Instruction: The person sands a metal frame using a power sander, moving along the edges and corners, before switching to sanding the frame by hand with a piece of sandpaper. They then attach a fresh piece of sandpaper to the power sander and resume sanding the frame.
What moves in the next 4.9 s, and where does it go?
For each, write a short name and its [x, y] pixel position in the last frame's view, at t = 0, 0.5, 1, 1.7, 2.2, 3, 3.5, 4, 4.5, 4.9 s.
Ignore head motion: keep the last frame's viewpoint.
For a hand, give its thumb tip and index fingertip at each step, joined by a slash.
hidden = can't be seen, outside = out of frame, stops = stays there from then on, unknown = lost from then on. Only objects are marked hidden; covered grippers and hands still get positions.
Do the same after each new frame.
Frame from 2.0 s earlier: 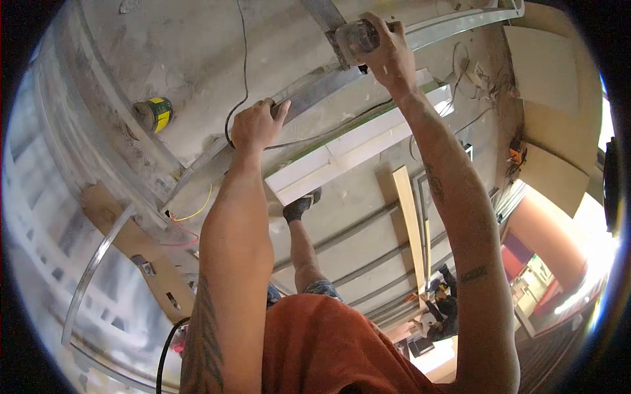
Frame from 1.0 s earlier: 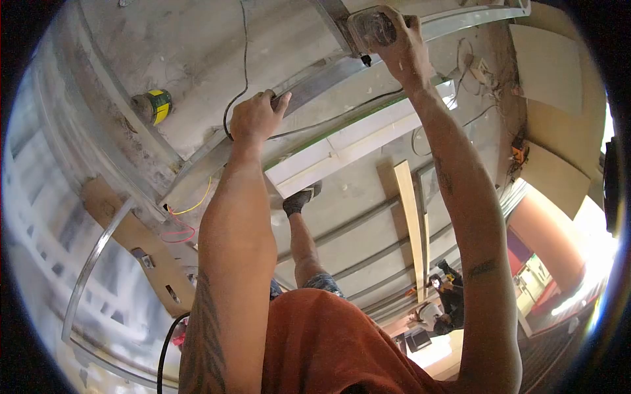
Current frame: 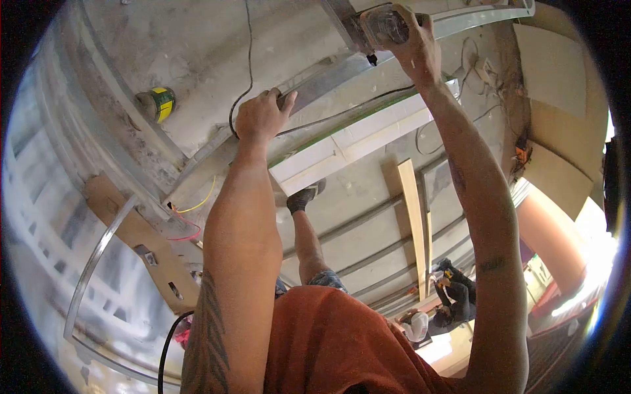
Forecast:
power sander: [383, 27] [387, 29] [360, 33] [384, 35] [385, 44] [364, 57] [364, 62] [363, 62] [359, 61] [357, 53]
right hand: [381, 34]/[394, 5] [387, 35]/[401, 6] [361, 32]/[371, 3] [383, 31]/[399, 7] [388, 42]/[398, 15] [371, 67]/[367, 33] [371, 75]/[366, 37] [371, 77]/[367, 42] [362, 76]/[358, 43] [364, 69]/[361, 35]

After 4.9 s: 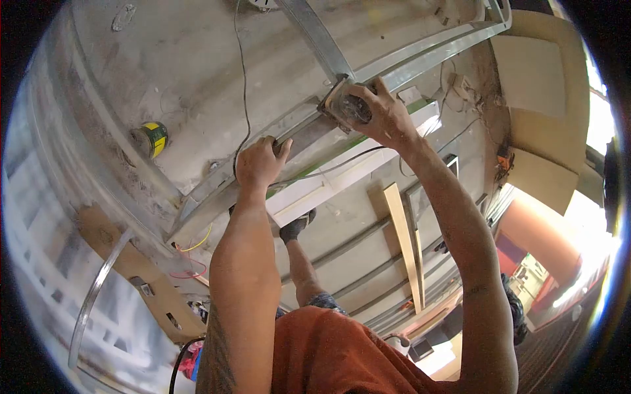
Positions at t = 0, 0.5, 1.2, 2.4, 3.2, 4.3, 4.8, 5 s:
power sander: [347, 104] [358, 91] [361, 91] [394, 95] [373, 74] [373, 76] [399, 75] [367, 79]
right hand: [353, 119]/[351, 87] [361, 103]/[363, 70] [358, 100]/[362, 71] [397, 105]/[411, 78] [378, 74]/[396, 50] [374, 79]/[390, 56] [404, 73]/[424, 56] [373, 77]/[391, 56]

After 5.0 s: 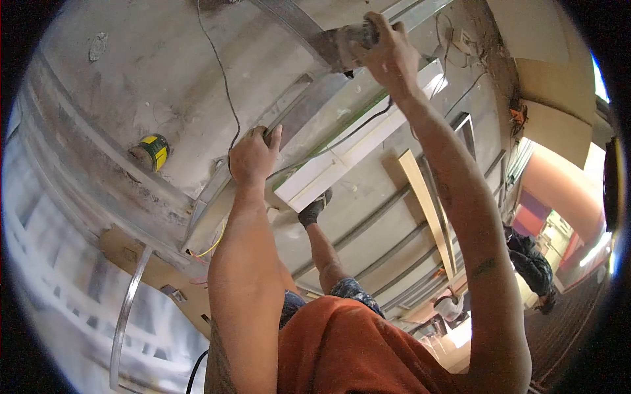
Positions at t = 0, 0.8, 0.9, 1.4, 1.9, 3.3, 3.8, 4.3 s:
power sander: [347, 44] [329, 46] [331, 53] [336, 41] [410, 24] outside outside outside
power cord: [232, 146] [238, 134] [235, 138] [230, 144] [230, 145] [303, 103] [362, 89] [431, 32]
left hand: [278, 124]/[264, 131] [278, 125]/[264, 131] [276, 125]/[262, 131] [278, 125]/[263, 134] [278, 125]/[263, 133] [274, 127]/[261, 129] [358, 83]/[332, 90] [436, 27]/[422, 35]
right hand: [353, 41]/[369, 14] [325, 50]/[334, 21] [332, 58]/[342, 28] [351, 39]/[362, 10] [413, 15]/[432, 3] outside outside outside

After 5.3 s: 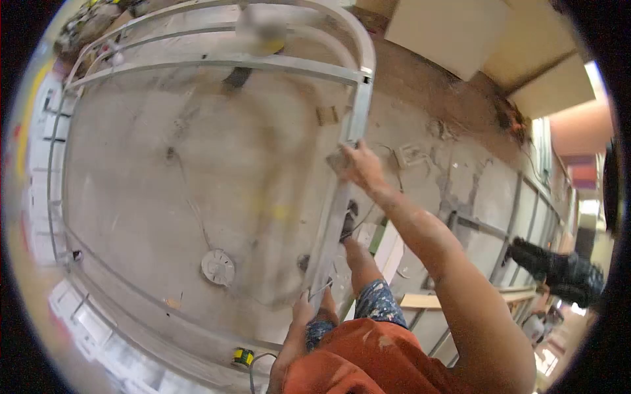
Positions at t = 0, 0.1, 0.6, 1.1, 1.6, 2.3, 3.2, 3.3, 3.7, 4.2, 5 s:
power sander: [341, 161] [345, 142] [358, 73] [359, 58] [356, 59] [352, 61] [353, 60] [352, 62] [353, 61] [352, 68] [358, 76]
power cord: [321, 288] [321, 277] [330, 203] [330, 201] [337, 200] [333, 203] [334, 198] [334, 199] [336, 197] [340, 165] [340, 168]
left hand: [313, 296]/[308, 286] [313, 283]/[308, 277] [336, 191]/[324, 190] [343, 189]/[325, 197] [343, 193]/[328, 200] [343, 190]/[329, 199] [344, 186]/[329, 195] [344, 187]/[328, 197] [344, 190]/[328, 196] [348, 160]/[335, 162] [358, 162]/[335, 160]
right hand: [343, 162]/[341, 143] [344, 141]/[342, 124] [358, 70]/[357, 54] [362, 54]/[362, 39] [354, 59]/[354, 44] [355, 64]/[349, 51] [355, 64]/[347, 51] [354, 68]/[346, 55] [353, 65]/[346, 53] [350, 71]/[344, 59] [360, 84]/[356, 66]

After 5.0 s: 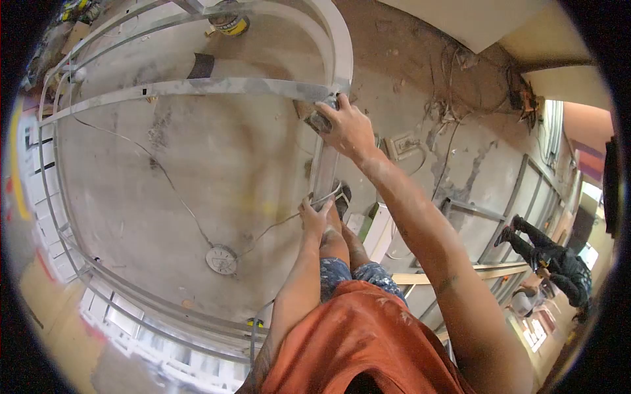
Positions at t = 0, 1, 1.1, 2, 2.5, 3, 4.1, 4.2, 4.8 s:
power sander: [321, 117] [331, 96] [332, 90] [334, 93] [340, 90] [336, 91] [325, 104] [327, 109] [330, 104]
power cord: [312, 204] [312, 196] [313, 188] stops
left hand: [331, 198]/[308, 191] [328, 188]/[311, 186] [330, 179]/[312, 176] [339, 174]/[314, 164] [341, 175]/[315, 163] [337, 182]/[317, 167] [340, 177]/[316, 162] [339, 178]/[316, 163] [343, 174]/[318, 161]
right hand: [325, 128]/[317, 102] [334, 107]/[328, 83] [334, 104]/[328, 78] [337, 108]/[327, 85] [347, 103]/[337, 85] [352, 105]/[334, 86] [337, 120]/[322, 102] [341, 126]/[323, 108] [337, 119]/[325, 101]

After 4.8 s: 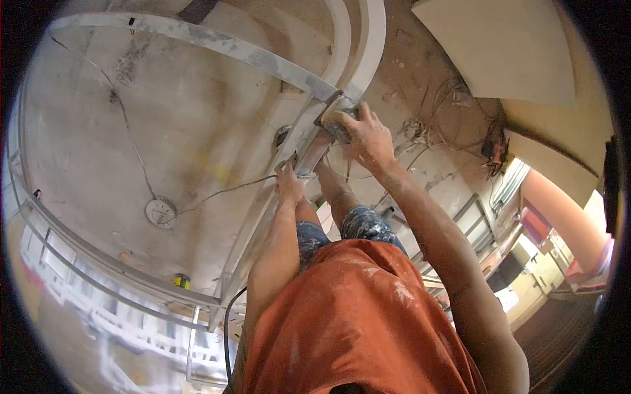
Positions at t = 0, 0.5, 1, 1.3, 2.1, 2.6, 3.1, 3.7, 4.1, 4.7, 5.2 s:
power sander: [339, 118] [345, 120] [346, 116] [343, 113] [321, 101] outside hidden hidden hidden hidden hidden
power cord: [276, 175] [276, 176] [276, 176] [274, 176] [233, 186] [183, 98] [113, 22] outside [109, 3] stops
left hand: [313, 173]/[292, 152] [311, 173]/[290, 152] [312, 174]/[292, 154] [310, 175]/[284, 159] [239, 174]/[237, 174] [97, 104]/[104, 114] [75, 39]/[81, 49] [85, 12]/[84, 30] [84, 12]/[84, 28] [83, 10]/[83, 28] [86, 14]/[83, 31]
right hand: [339, 136]/[336, 114] [348, 133]/[344, 110] [352, 128]/[349, 104] [351, 127]/[347, 103] [318, 115]/[316, 84] outside unknown

